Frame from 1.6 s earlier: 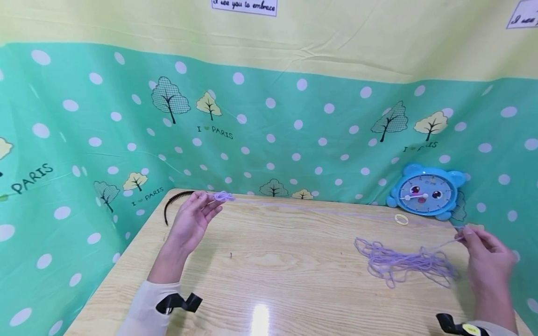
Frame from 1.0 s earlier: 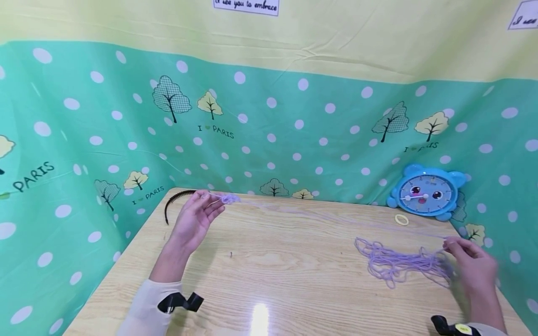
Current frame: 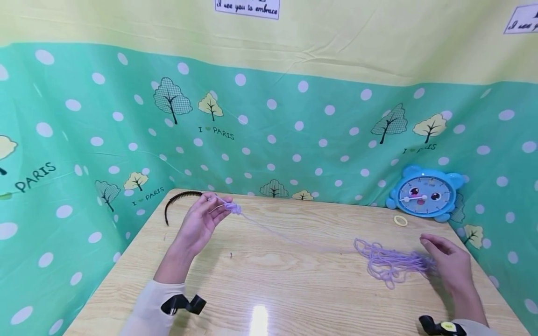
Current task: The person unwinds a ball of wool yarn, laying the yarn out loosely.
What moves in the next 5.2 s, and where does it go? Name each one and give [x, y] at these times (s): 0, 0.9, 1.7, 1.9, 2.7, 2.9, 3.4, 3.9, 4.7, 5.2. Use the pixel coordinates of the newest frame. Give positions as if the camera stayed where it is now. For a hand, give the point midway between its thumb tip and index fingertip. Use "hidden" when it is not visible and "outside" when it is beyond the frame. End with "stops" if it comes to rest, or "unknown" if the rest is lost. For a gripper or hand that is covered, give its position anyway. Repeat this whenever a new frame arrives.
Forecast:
left hand: [211, 200] [213, 202] [214, 202] [214, 202] [209, 199] [208, 199] [204, 198] stops
right hand: [421, 238] [313, 208] [246, 222] [243, 226] [272, 220] [283, 217] [310, 212] [345, 210] [389, 210] [425, 213]

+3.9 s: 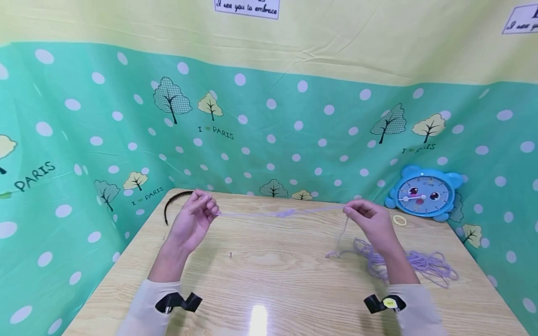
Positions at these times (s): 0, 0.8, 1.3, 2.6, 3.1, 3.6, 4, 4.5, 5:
purple wool yarn: [382, 259] [390, 260] [395, 261] [397, 262] [396, 261] [396, 262] [393, 262] [408, 264] [397, 263]
left hand: [201, 198] [198, 197] [200, 198] [209, 202] [215, 205] [219, 208] [221, 209] stops
right hand: [345, 209] [388, 210] [424, 213] [442, 244] [440, 245] [436, 246] [423, 239] [352, 210] [281, 207]

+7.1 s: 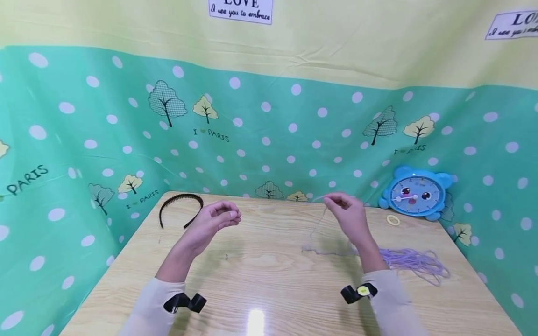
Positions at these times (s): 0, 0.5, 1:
right hand: [322, 199] [378, 206] unknown

